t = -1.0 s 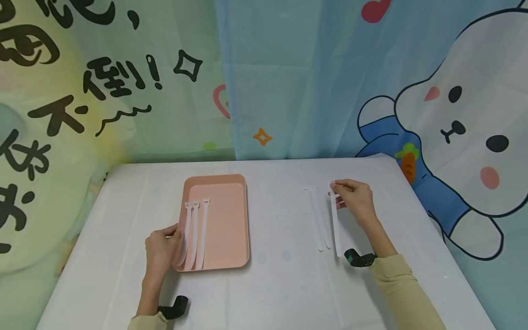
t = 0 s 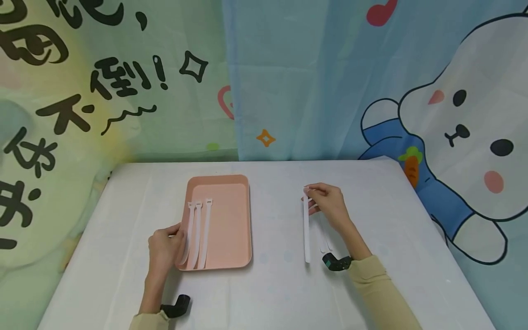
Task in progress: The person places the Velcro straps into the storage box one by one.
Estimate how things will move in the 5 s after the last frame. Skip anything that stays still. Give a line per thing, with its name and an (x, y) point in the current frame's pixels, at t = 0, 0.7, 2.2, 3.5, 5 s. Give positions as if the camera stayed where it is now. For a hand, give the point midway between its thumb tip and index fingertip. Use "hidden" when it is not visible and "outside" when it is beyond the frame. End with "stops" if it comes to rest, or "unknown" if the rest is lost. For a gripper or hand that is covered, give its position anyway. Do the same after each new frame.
white Velcro strap: (306, 229) (292, 229) (252, 223) (217, 232) (216, 235)
right hand: (314, 188) (299, 188) (261, 184) (230, 195) (234, 200)

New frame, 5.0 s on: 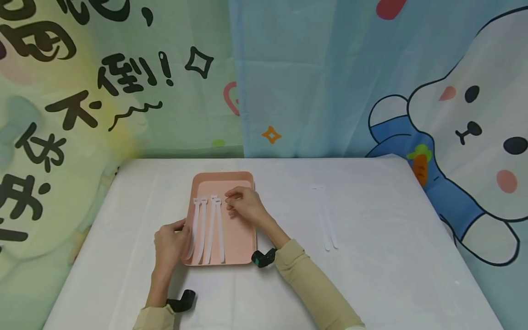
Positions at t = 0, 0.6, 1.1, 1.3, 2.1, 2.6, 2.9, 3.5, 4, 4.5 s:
white Velcro strap: (321, 219) (321, 219) (321, 219) (321, 219) (321, 219) (321, 219) (319, 219) (317, 219) (311, 219) (291, 222)
right hand: (239, 197) (259, 194) (286, 193) (300, 192) (330, 187) (326, 186) (324, 188) (319, 188) (312, 186) (301, 186)

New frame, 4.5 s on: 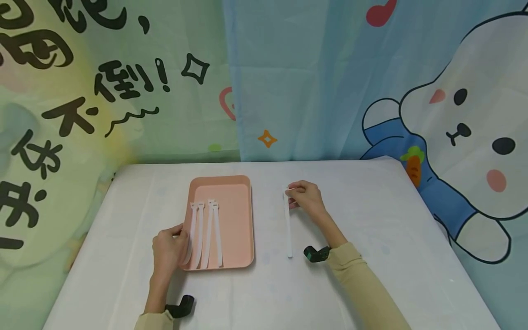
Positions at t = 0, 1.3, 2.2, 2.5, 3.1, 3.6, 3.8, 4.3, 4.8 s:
white Velcro strap: (288, 225) (253, 222) (227, 229) stops
right hand: (297, 189) (266, 184) (242, 196) (239, 199) (239, 198) (241, 197) (247, 194) (272, 193) (303, 194)

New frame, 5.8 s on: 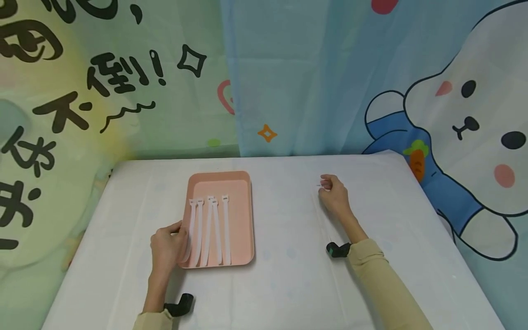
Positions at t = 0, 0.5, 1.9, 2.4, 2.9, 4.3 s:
white Velcro strap: (326, 214) (325, 216) (292, 216) (277, 216) (262, 217) (237, 226)
right hand: (331, 182) (327, 186) (302, 176) (289, 175) (274, 174) (248, 189)

